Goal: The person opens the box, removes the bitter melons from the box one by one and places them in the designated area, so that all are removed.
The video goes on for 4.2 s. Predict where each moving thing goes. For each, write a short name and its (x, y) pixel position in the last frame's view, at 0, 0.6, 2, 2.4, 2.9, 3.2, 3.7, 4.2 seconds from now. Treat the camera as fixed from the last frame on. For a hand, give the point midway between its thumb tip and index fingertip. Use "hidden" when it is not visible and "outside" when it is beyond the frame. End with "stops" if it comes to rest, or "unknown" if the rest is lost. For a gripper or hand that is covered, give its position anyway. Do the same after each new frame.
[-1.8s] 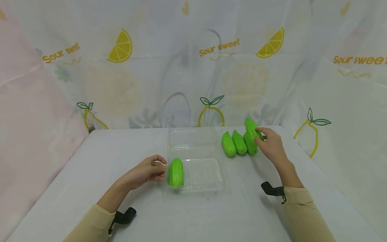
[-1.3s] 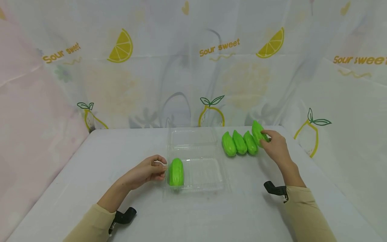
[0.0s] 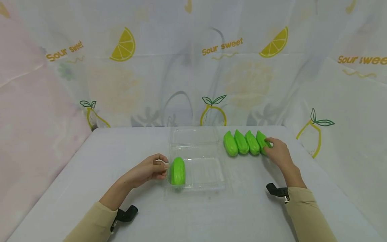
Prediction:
right hand: (263, 144) (263, 141) (206, 158) (194, 162) (186, 168) (182, 170) (175, 171) (172, 173)

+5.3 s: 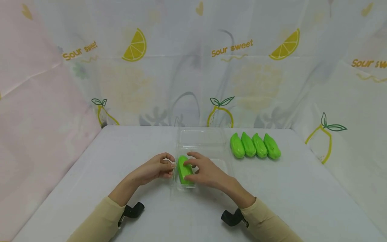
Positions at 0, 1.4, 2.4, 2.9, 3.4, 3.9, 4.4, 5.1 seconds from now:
green bitter melon: (185, 170) (191, 167) (200, 157) (207, 149) (226, 138) (238, 136) (256, 132) (274, 132)
right hand: (180, 173) (187, 171) (197, 160) (205, 151) (223, 140) (237, 136) (255, 132) (273, 133)

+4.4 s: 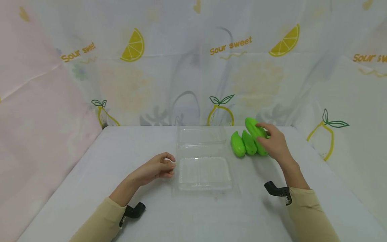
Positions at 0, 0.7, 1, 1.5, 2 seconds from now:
green bitter melon: (256, 130) (275, 129) (281, 132) (286, 140) (286, 143)
right hand: (255, 131) (274, 131) (281, 133) (285, 140) (286, 144)

